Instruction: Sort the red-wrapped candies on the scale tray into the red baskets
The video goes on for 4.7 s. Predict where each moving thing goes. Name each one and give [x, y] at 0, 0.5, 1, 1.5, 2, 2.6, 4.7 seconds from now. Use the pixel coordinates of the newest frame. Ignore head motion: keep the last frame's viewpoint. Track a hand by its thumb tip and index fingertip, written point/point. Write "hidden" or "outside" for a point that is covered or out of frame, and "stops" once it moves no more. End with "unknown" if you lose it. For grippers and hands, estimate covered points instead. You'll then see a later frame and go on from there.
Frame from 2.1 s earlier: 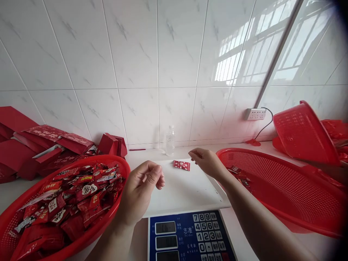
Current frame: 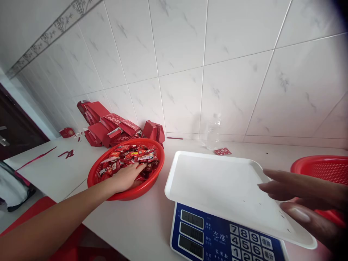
dark red candy packet with cream label: hidden hidden [149, 147] [237, 175] [237, 186] stops
dark red 520 candy packet: hidden hidden hidden [260, 151] [244, 152] [212, 196] [212, 196]
small orange-red candy: hidden hidden hidden [222, 182] [206, 170] [208, 179] [196, 180]
small orange-red candy: hidden hidden hidden [227, 163] [211, 154] [209, 163] [207, 168]
left hand: [140, 178]/[146, 165] [134, 160]/[137, 158] [146, 142]/[145, 146] [223, 159]/[220, 159] [205, 153]/[203, 149] [209, 163]/[207, 160] [148, 169]/[144, 170]

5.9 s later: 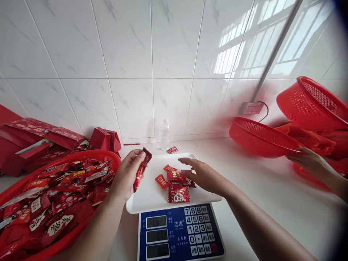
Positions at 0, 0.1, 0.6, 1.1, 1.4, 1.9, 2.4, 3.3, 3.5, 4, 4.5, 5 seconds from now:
dark red candy packet with cream label: [188, 179] [188, 179] [188, 179] [188, 179] [188, 179] [188, 179] [188, 179] hidden hidden [190, 192] [234, 175] hidden
dark red 520 candy packet: [178, 194] [178, 194] [178, 194] [178, 194] [178, 194] [178, 194] [178, 194] [178, 194] [166, 179] [170, 169] [222, 150] [237, 158]
red candy packet with large black character: [139, 176] [136, 176] [146, 174] [143, 170] [143, 172] [167, 178] [140, 157] [146, 161] stops
small maroon candy packet: [146, 155] [143, 154] [156, 166] [168, 161] [157, 169] stops
left hand: [148, 152]/[145, 157] [146, 151]/[142, 157] [158, 164]/[154, 157] [149, 157]/[145, 152] [149, 157]/[147, 152] [165, 171]/[167, 164] [139, 151]/[136, 141] [146, 154]/[146, 146] [145, 154]/[144, 146] [147, 157]/[148, 148] stops
right hand: [181, 171]/[176, 162] [181, 181]/[176, 164] [169, 170]/[164, 168] [176, 155]/[174, 162] [178, 171]/[175, 170] [179, 181]/[177, 188] [176, 193]/[170, 187] [169, 187]/[167, 168] [163, 186]/[161, 171] [171, 173]/[167, 163] [213, 150]/[217, 147] [231, 156]/[237, 160]

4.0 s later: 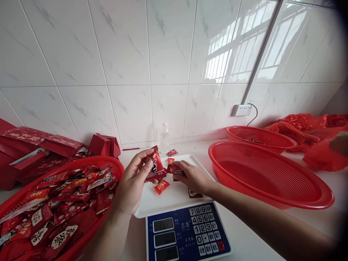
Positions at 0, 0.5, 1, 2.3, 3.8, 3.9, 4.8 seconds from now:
dark red candy packet with cream label: [194, 192] [233, 173] hidden hidden hidden hidden hidden
dark red 520 candy packet: [176, 170] [222, 150] [235, 156] hidden hidden hidden hidden
red candy packet with large black character: [154, 166] [154, 166] [154, 165] [156, 171] [168, 178] [168, 179] [168, 169]
left hand: [154, 159]/[153, 151] [153, 159]/[153, 150] [153, 158]/[152, 151] [157, 165]/[161, 155] [171, 174]/[176, 165] [171, 174]/[176, 166] [170, 174]/[162, 160]
right hand: [175, 175]/[169, 166] [212, 150]/[216, 147] [229, 155]/[235, 159] [152, 195]/[157, 194] unknown

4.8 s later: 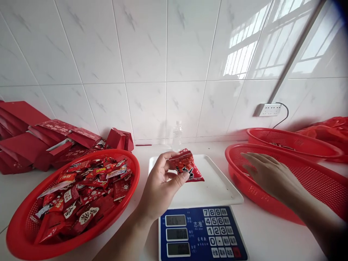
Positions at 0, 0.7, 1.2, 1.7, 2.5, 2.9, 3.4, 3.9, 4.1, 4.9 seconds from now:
red candy packet with large black character: [186, 166] [208, 165] [216, 164] [215, 160] [192, 170] [199, 168] stops
red candy packet with wedding couple and yellow text: hidden hidden hidden hidden hidden hidden hidden [105, 172] [107, 167] [192, 174]
red candy packet with white dots: hidden hidden hidden hidden hidden hidden hidden [96, 167] [93, 159] [187, 189]
left hand: [188, 171]/[180, 157] [180, 170]/[190, 184] [189, 172]/[195, 195] [186, 166]/[188, 165] [121, 167]/[122, 163] [109, 212]/[115, 189] [113, 192]/[114, 189] [111, 167]/[106, 160] [107, 159]/[101, 151] [175, 151]/[193, 159]
right hand: [243, 164]/[235, 158] [206, 161]/[209, 181] [201, 169]/[208, 183] [199, 169]/[195, 170] [190, 179]/[181, 170] [192, 182]/[181, 167] [195, 181]/[184, 165] [196, 181]/[185, 165] [195, 181]/[184, 166] [198, 163]/[197, 166]

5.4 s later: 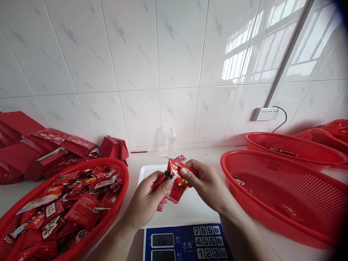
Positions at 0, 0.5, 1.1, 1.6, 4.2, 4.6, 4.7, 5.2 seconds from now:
red candy packet with wedding couple and yellow text: [177, 181] [172, 196] [177, 198] [172, 186] [167, 196] stops
red candy packet with white dots: [162, 203] [150, 179] [194, 197] [196, 196] hidden hidden hidden hidden
red candy packet with round floral print: hidden hidden hidden hidden hidden [115, 181] [140, 189] [187, 180]
maroon candy packet with white lettering: hidden hidden hidden hidden hidden [89, 208] [115, 210] [160, 195]
left hand: [172, 177]/[175, 180] [155, 170]/[136, 147] [180, 198]/[187, 186] [178, 209]/[184, 201] [77, 224]/[82, 214] [106, 191]/[112, 171] [128, 194]/[132, 170] [164, 168]/[159, 157]
right hand: [179, 167]/[183, 178] [175, 173]/[172, 162] [194, 176]/[189, 180] [194, 193]/[184, 186] unknown

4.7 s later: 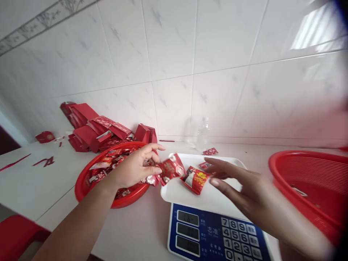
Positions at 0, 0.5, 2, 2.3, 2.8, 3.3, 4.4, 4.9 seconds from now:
red candy packet with wedding couple and yellow text: [196, 180] [196, 180] [200, 171] [199, 169] [196, 163] stops
red candy packet with round floral print: [171, 168] [226, 166] [231, 198] stops
maroon candy packet with white lettering: [152, 178] [190, 174] [193, 185] [193, 184] [207, 182] stops
left hand: [161, 169]/[164, 151] [197, 151]/[191, 142] [200, 183]/[198, 163] [194, 185]/[198, 170] [198, 182]/[201, 172] [172, 169]/[175, 167] [135, 181]/[135, 182] [137, 184]/[137, 191]
right hand: [210, 179]/[202, 161] [226, 163]/[220, 156] [218, 180]/[206, 164] [224, 176]/[212, 161] [218, 190]/[203, 168] [216, 178]/[208, 163] stops

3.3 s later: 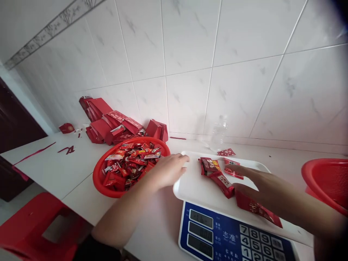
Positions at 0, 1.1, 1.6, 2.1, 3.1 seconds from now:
red candy packet with white heart label: hidden hidden hidden [163, 162] [248, 164]
dark red candy packet: hidden hidden hidden [153, 155] [208, 156]
left hand: [185, 167]/[189, 165] [147, 175]/[146, 176] [149, 178]/[149, 185] [169, 158]/[166, 153] [204, 147]/[204, 142]

